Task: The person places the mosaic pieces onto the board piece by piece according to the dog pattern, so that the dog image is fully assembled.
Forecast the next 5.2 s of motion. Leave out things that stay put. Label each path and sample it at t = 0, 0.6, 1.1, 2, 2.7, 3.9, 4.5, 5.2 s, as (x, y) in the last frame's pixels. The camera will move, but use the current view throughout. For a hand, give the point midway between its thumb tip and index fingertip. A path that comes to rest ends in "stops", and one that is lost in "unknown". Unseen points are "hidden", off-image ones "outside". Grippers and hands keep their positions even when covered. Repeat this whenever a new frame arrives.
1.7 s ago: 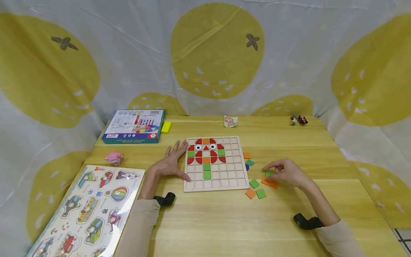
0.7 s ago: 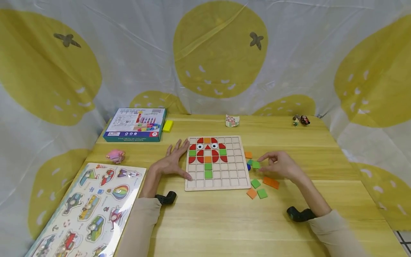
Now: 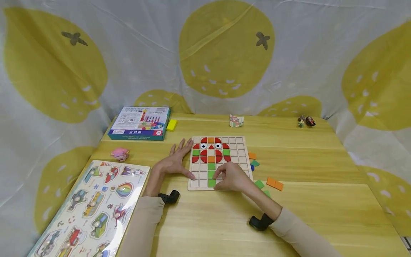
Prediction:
orange square tile: (271, 182) (271, 182) (271, 182) (270, 177) (232, 167) (219, 167) stops
right hand: (210, 186) (207, 186) (208, 183) (266, 179) (229, 170) (215, 168) (254, 160) (253, 156)

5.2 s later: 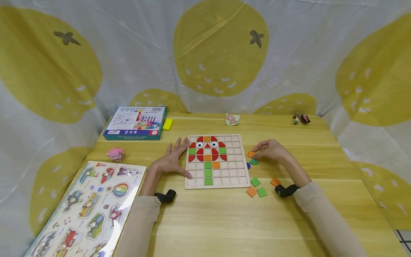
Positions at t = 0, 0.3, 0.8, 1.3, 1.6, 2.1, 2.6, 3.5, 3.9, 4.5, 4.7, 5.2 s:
orange square tile: (252, 154) (251, 148) (244, 152) (226, 164) stops
orange square tile: (275, 183) (275, 183) (275, 183) hidden hidden hidden hidden (276, 178) (238, 171) (219, 172) stops
right hand: (249, 154) (248, 149) (242, 154) (224, 166) (220, 166) (221, 165) (219, 166) (270, 181) (233, 173) (214, 173) (211, 174) (240, 187)

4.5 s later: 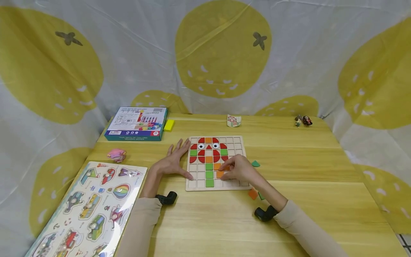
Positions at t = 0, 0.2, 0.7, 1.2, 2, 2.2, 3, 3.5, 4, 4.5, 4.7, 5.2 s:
orange square tile: (253, 194) (253, 194) (253, 194) (254, 194) (228, 173) stops
teal quarter-circle tile: (256, 164) (256, 164) (256, 164) (256, 164) hidden hidden hidden (255, 164) (255, 163) (260, 166) (262, 166) (267, 168)
right hand: (215, 175) (213, 176) (241, 189) (249, 198) (223, 175) (224, 175) (243, 162) (253, 165) (250, 164) (256, 166) (261, 167) (267, 171)

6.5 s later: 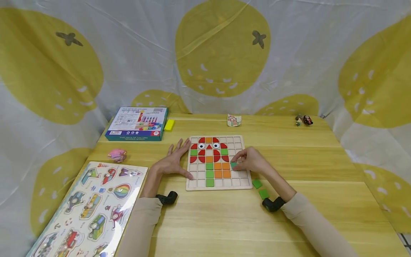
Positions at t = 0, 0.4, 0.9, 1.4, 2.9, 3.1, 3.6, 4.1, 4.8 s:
green square tile: (258, 183) (258, 183) (258, 183) (258, 184) (238, 174) (235, 173) stops
green square tile: (263, 194) (263, 194) (263, 194) (263, 194) (263, 194) (263, 194) (263, 194) (265, 192) (239, 180)
right hand: (229, 166) (229, 167) (248, 176) (255, 185) (239, 175) (235, 175) (244, 180) (261, 195) (235, 182)

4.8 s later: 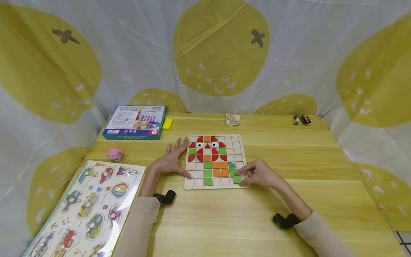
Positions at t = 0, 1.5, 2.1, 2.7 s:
right hand: (233, 181) (245, 165) (250, 160) unknown

